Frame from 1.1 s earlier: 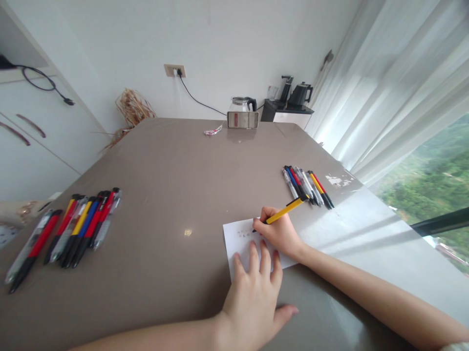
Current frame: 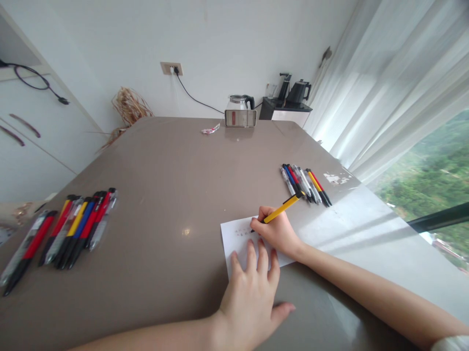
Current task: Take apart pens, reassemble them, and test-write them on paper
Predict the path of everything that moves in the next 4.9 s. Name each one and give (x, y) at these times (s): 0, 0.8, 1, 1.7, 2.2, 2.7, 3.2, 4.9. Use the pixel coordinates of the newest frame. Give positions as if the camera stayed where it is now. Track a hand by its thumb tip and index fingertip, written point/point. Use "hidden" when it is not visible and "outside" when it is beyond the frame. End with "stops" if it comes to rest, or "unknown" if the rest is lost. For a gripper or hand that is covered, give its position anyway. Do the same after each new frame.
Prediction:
yellow pen with black grip: (278, 212) (296, 219) (273, 200) (286, 195) (298, 176) (307, 174) (296, 177) (296, 177)
left hand: (294, 304)/(276, 252) (296, 305)/(276, 251) (297, 306)/(289, 254) (294, 307)/(299, 275) (294, 306)/(297, 273) (293, 306)/(295, 272) (292, 306)/(292, 273) (112, 190)/(88, 196)
right hand: (256, 223)/(264, 227) (266, 198)/(264, 194) (291, 181)/(283, 168) (285, 183)/(283, 175) (305, 166)/(304, 161) (308, 176)/(304, 172) (303, 182)/(297, 177) (301, 180)/(298, 177)

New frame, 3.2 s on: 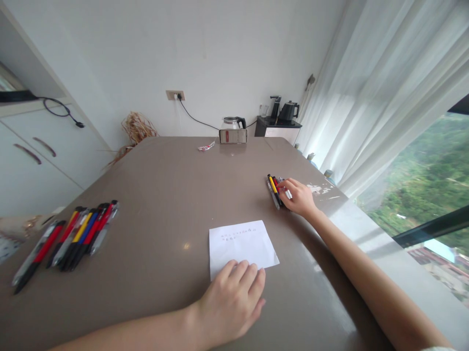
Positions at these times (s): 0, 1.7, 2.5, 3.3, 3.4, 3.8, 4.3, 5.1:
red pen barrel: hidden hidden (212, 162) (222, 184) (221, 183) (218, 187) (229, 183) (221, 187)
black pen grip section: hidden hidden (233, 187) (244, 179) (242, 179) (237, 182) (248, 180) (241, 180)
left hand: (263, 303)/(266, 274) (115, 202)/(95, 207) (198, 140)/(197, 145) (231, 185)/(228, 187) (231, 186)/(227, 188) (227, 187)/(220, 196) (239, 187)/(233, 187) (234, 183)/(222, 197)
right hand: (283, 193)/(278, 188) (282, 190)/(280, 188) (235, 193)/(243, 203) (246, 169)/(257, 186) (245, 170)/(254, 187) (241, 173)/(244, 190) (249, 165)/(254, 186) (240, 168)/(254, 186)

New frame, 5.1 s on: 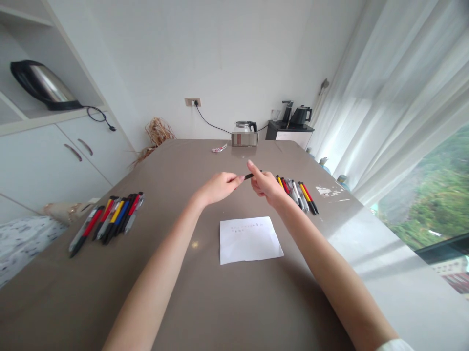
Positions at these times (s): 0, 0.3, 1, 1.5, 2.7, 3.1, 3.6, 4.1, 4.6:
red pen barrel: (233, 181) (227, 181) (223, 184) (222, 184) (221, 187) (221, 188) (220, 191) (215, 196) (206, 202)
black pen grip section: (251, 175) (247, 178) (242, 180) (242, 182) (239, 186) (240, 187) (241, 185) (245, 183) (264, 185)
left hand: (245, 178)/(234, 191) (237, 179)/(228, 190) (234, 182)/(222, 193) (234, 183)/(222, 194) (232, 186)/(220, 197) (234, 187)/(220, 198) (232, 191)/(231, 194) (229, 193)/(226, 198) (225, 194)/(222, 198)
right hand: (251, 166)/(263, 182) (250, 169)/(255, 186) (244, 182)/(241, 176) (247, 177)/(246, 179) (245, 185)/(245, 182) (245, 187)/(244, 183) (248, 186)/(246, 182) (253, 180)/(254, 178) (268, 178)/(263, 180)

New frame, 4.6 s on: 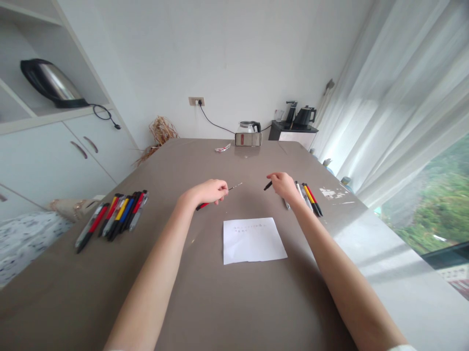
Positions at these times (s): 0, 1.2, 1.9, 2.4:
red pen barrel: (210, 201) (225, 207) (222, 208) (234, 206)
black pen grip section: (268, 185) (267, 201) (260, 201) (260, 202)
left hand: (229, 193)/(226, 197) (242, 196)/(238, 201) (239, 198)/(236, 203) (248, 194)/(245, 197)
right hand: (272, 178)/(267, 180) (249, 183)/(249, 187) (261, 199)/(264, 198) (251, 183)/(250, 188)

